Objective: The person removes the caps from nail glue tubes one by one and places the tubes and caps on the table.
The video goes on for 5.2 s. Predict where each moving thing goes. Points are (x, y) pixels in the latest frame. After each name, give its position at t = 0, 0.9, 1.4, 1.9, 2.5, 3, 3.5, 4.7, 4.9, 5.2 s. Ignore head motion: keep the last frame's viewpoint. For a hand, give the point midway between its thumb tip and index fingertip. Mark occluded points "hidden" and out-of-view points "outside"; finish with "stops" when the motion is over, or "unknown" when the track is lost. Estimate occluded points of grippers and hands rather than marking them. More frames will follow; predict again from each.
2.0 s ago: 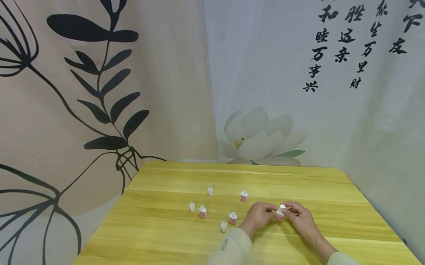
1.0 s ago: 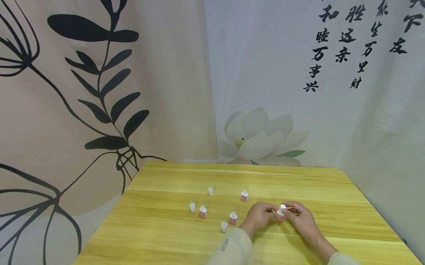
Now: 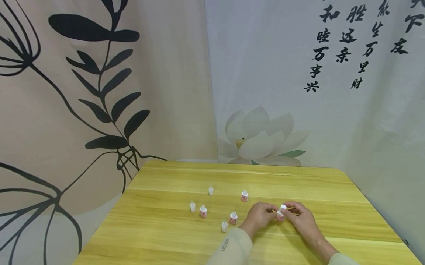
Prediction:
white glue cap with brush: (284, 208) (283, 208) (283, 208) (283, 208) (283, 208) (283, 206) (285, 203) (290, 202) stops
right hand: (277, 206) (277, 206) (278, 206) (277, 206) (277, 206) (277, 204) (279, 202) (285, 199) stops

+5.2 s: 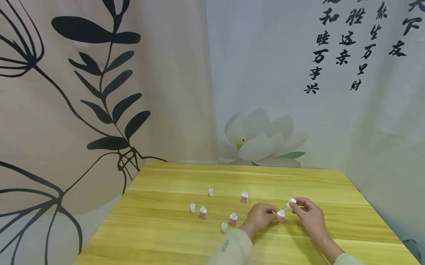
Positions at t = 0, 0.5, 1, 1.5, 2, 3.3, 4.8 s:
right hand: (286, 200) (289, 198) stops

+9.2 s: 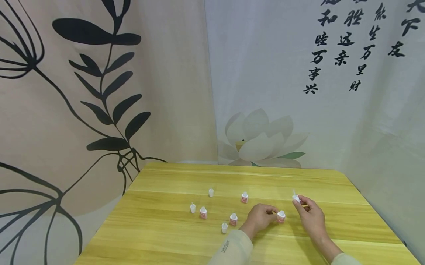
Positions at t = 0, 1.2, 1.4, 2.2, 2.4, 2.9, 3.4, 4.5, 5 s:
white glue cap with brush: (296, 199) (296, 200) (296, 200) (295, 203) (296, 205) (293, 211) (293, 215) (291, 221) (291, 220)
right hand: (291, 197) (290, 200) (290, 200) (289, 202) (290, 205) (287, 212) (287, 216) (285, 222) (285, 222)

